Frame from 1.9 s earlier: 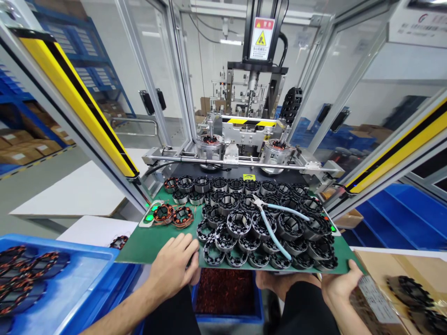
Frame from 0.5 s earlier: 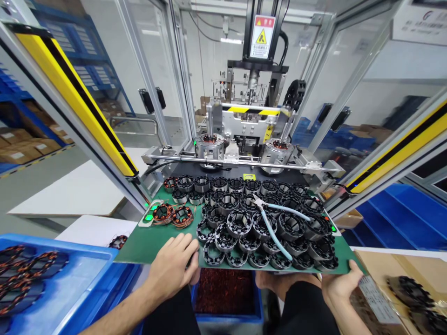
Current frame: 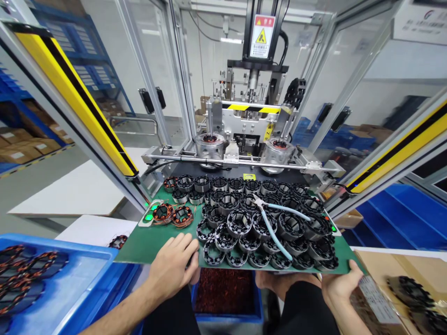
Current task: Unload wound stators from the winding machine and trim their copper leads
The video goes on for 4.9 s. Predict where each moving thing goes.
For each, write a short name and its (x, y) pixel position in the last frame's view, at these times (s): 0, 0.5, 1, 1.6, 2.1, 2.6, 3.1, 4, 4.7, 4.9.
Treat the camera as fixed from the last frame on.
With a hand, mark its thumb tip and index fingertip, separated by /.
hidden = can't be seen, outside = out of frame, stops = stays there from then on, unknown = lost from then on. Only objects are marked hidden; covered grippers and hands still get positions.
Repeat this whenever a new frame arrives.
right hand: (357, 252)/(341, 246) (353, 252)/(341, 248) (346, 258)/(344, 249) (349, 259)/(346, 248) (348, 258)/(346, 249) (350, 258)/(345, 247) (349, 258)/(348, 250) (350, 257)/(349, 250) (349, 258)/(346, 249) (350, 258)/(346, 248)

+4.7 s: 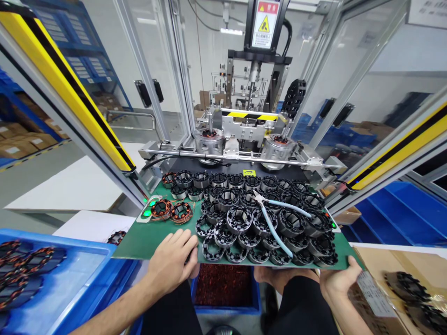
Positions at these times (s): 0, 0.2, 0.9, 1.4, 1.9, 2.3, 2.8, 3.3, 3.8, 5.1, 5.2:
right hand: (347, 254)/(344, 245) (348, 254)/(345, 244) (348, 255)/(343, 249) (348, 254)/(345, 245) (348, 255)/(344, 245) (349, 254)/(345, 247) (348, 254)/(342, 245) (358, 251)/(342, 244) (357, 251)/(343, 244) (347, 256)/(341, 251) (347, 256)/(342, 251)

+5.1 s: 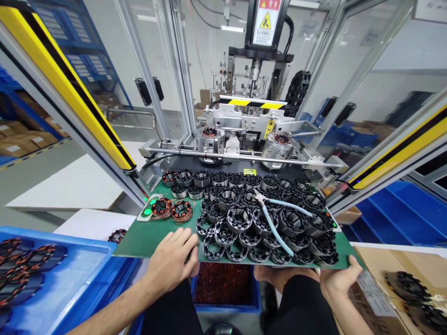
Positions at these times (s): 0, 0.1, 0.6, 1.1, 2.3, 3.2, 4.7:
right hand: (348, 255)/(342, 250) (348, 255)/(342, 250) (349, 254)/(345, 249) (348, 255)/(343, 250) (349, 255)/(344, 249) (349, 254)/(343, 246) (358, 250)/(343, 244)

